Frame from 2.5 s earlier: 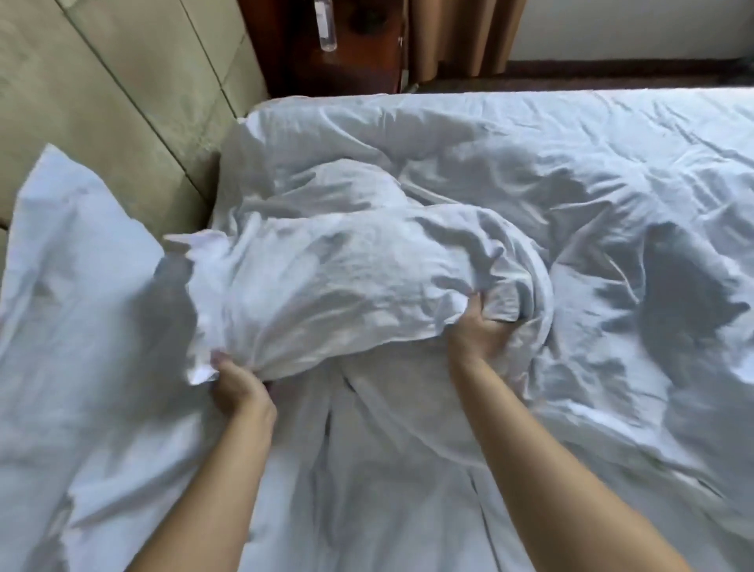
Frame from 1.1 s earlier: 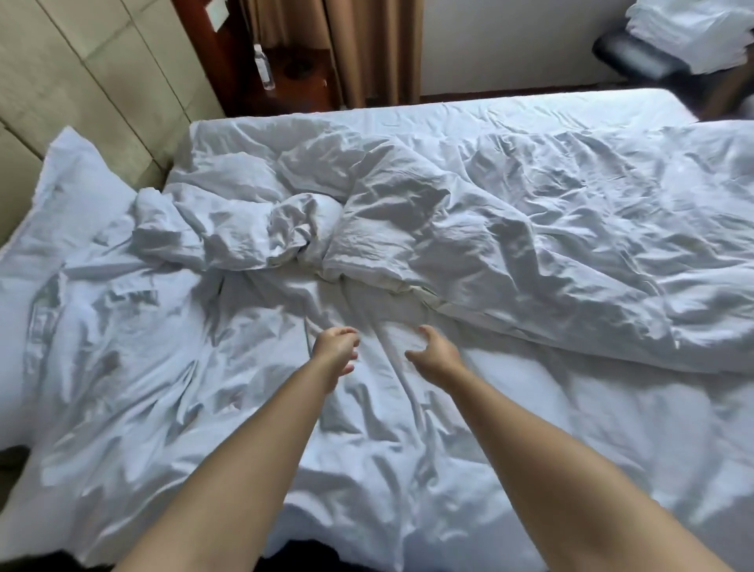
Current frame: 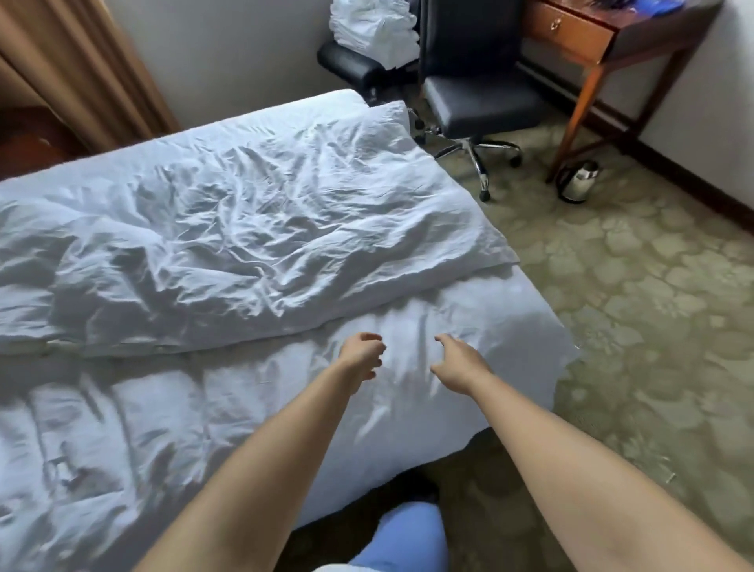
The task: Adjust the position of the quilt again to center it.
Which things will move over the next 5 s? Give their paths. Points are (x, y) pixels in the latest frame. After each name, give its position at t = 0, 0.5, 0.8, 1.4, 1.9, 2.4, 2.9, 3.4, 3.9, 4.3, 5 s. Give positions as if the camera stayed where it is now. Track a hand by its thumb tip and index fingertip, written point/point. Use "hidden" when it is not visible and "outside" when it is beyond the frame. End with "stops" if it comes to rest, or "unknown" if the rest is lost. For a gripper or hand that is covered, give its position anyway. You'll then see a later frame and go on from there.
white quilt: (212, 295) (212, 295) (318, 264) (291, 249) (273, 220) (313, 186) (319, 143) (326, 159) (332, 152) (326, 146) (342, 134)
left hand: (383, 350)/(386, 339) (464, 260)/(468, 258) (462, 223)/(461, 236) (452, 175)/(462, 161) (433, 98)/(440, 81) (465, 53)/(458, 68) (472, 10)/(471, 7) (483, 74)/(484, 68) (484, 15)/(462, 47) outside (499, 47)/(502, 45)
right hand: (436, 361)/(437, 333) (497, 266)/(489, 254) (489, 228)/(479, 225) (453, 157)/(455, 182) (394, 91)/(389, 111) (416, 38)/(416, 39) outside (434, 48)/(424, 56) (415, 38)/(423, 40) outside (441, 37)/(437, 45)

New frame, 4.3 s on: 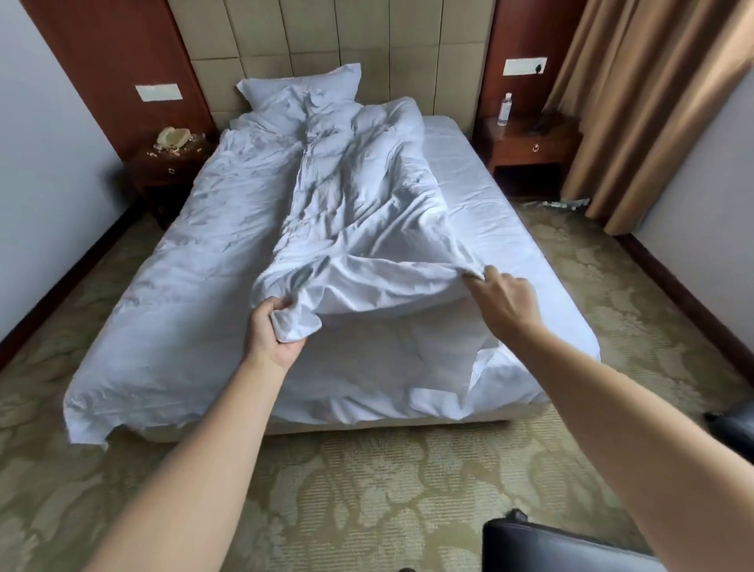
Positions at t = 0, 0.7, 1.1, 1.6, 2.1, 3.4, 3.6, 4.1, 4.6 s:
white quilt: (312, 230) (327, 246) (325, 252) (331, 256) (330, 252) (315, 232) (315, 232) (315, 232) (338, 250)
left hand: (289, 299)/(298, 288) (324, 437)/(317, 435) (324, 473)/(317, 466) (328, 465)/(314, 460) (304, 365)/(286, 378) (314, 360)/(318, 360) (305, 327)/(307, 326) (314, 329)/(309, 328) (321, 324)/(324, 326)
right hand: (482, 286)/(464, 269) (530, 423)/(515, 415) (544, 445)/(524, 430) (536, 432)/(528, 428) (602, 396)/(588, 394) (377, 359)/(368, 346) (357, 326)/(351, 318) (317, 353)/(328, 349) (331, 357)/(346, 342)

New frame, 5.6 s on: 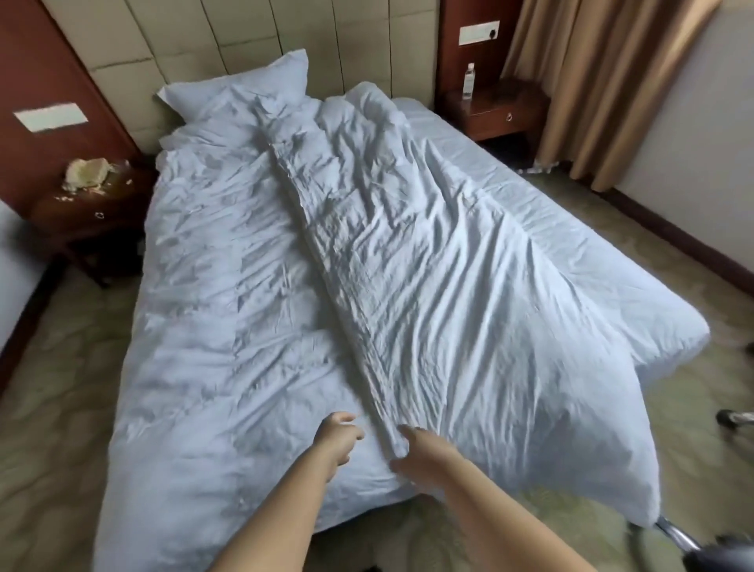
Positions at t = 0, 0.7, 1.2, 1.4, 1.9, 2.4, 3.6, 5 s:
white quilt: (342, 271) (342, 271) (342, 271) (295, 382) (305, 419) (271, 389) (341, 271) (404, 248)
left hand: (361, 433)/(355, 419) outside outside outside outside outside/(34, 568) (149, 456)/(174, 437) (676, 251)/(692, 249)
right hand: (388, 458)/(399, 418) outside/(122, 550) outside/(68, 565) outside/(72, 559) outside/(130, 556) (38, 542)/(63, 559) (216, 445)/(233, 429) (722, 284)/(719, 298)

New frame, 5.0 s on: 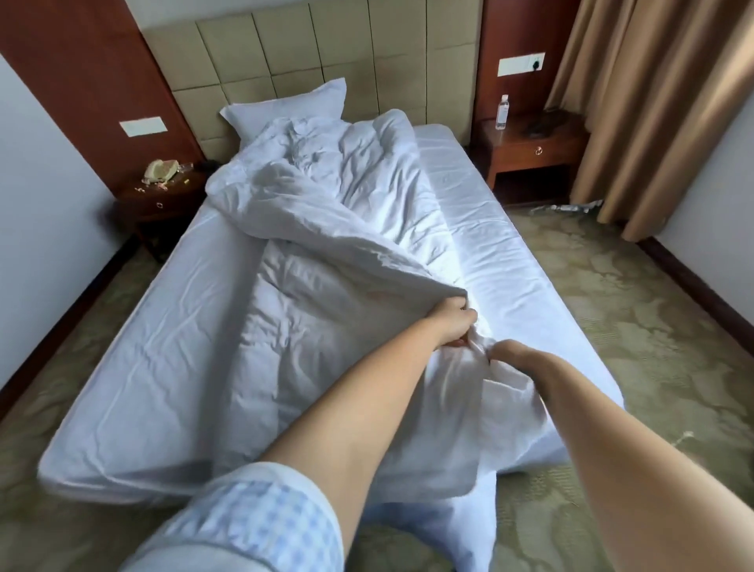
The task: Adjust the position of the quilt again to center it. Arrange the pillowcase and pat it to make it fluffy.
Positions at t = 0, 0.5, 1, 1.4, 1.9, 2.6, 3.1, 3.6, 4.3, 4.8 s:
white quilt: (348, 271) (341, 280) (359, 278) (351, 287) (339, 256) stops
left hand: (468, 319)/(472, 320) (443, 426)/(398, 380) (476, 466)/(483, 431) (384, 421)/(402, 404) (301, 373)/(321, 357) (334, 306)/(344, 299) (160, 344)/(175, 328) outside/(17, 317) outside outside/(3, 218)
right hand: (490, 360)/(485, 373) (449, 333)/(432, 342) (524, 361)/(543, 369) (468, 408)/(468, 395) (362, 359)/(362, 338) (376, 293)/(369, 283) (209, 323)/(219, 297) (68, 314)/(78, 294) outside (25, 227)/(40, 220)

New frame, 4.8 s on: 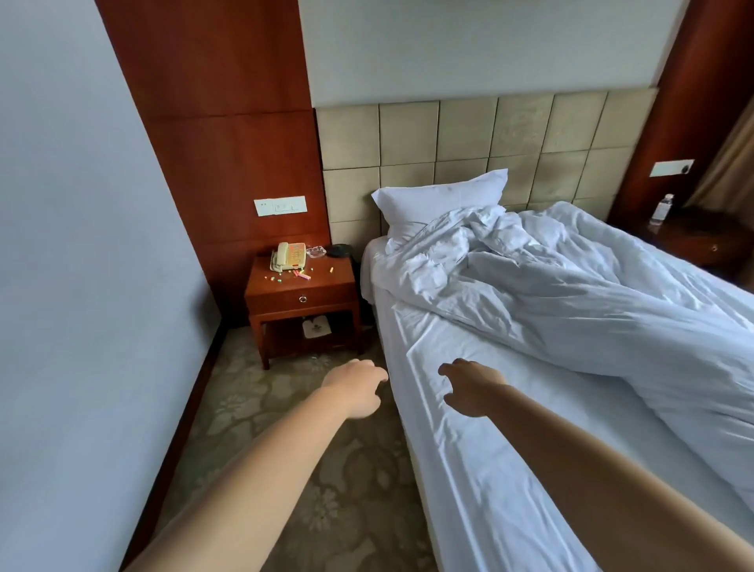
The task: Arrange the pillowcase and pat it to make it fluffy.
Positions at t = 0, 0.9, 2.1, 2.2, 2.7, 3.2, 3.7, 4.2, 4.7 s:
white quilt: (601, 307) (601, 307) (492, 253) (494, 242) (517, 220) (532, 192) outside stops
left hand: (373, 390)/(389, 371) (361, 262)/(372, 261) (404, 275)/(424, 269) (422, 261)/(434, 257) (466, 203)/(471, 204) (511, 159)/(511, 161) (511, 199)/(523, 192) (511, 182)/(523, 181) (487, 199)/(501, 200)
right hand: (449, 392)/(442, 371) (398, 271)/(398, 267) (426, 271)/(430, 271) (436, 253)/(440, 254) (479, 219)/(484, 226) (520, 161)/(526, 163) (524, 198)/(536, 194) (520, 190)/(534, 188) (490, 210)/(508, 208)

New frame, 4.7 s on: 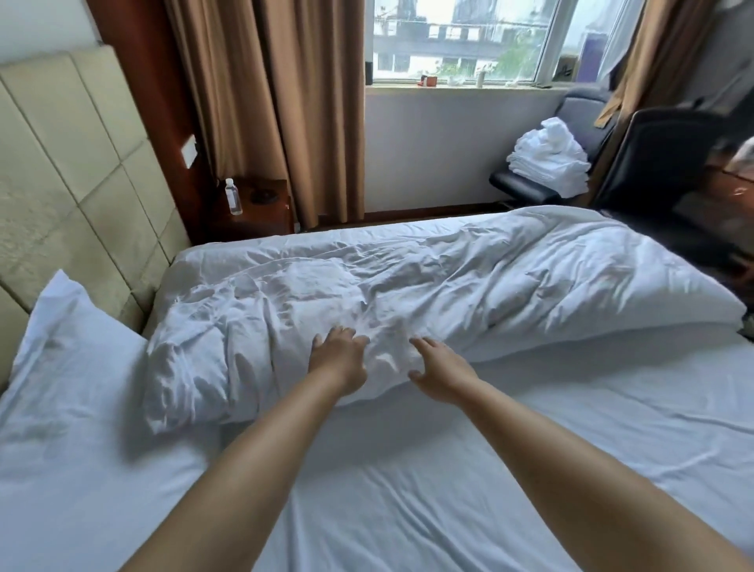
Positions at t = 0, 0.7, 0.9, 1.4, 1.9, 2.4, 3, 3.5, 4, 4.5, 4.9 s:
left hand: (357, 359)/(366, 335) (682, 447)/(668, 414) (737, 442)/(726, 417) outside outside outside (752, 223)/(732, 218) (648, 203)/(632, 202) (584, 184)/(570, 184) (556, 168)/(544, 171) (534, 168)/(523, 172)
right hand: (410, 368)/(411, 335) outside outside outside outside outside outside/(744, 204) (649, 191)/(633, 187) (580, 174)/(567, 173) (545, 160)/(533, 162) (524, 156)/(514, 158)

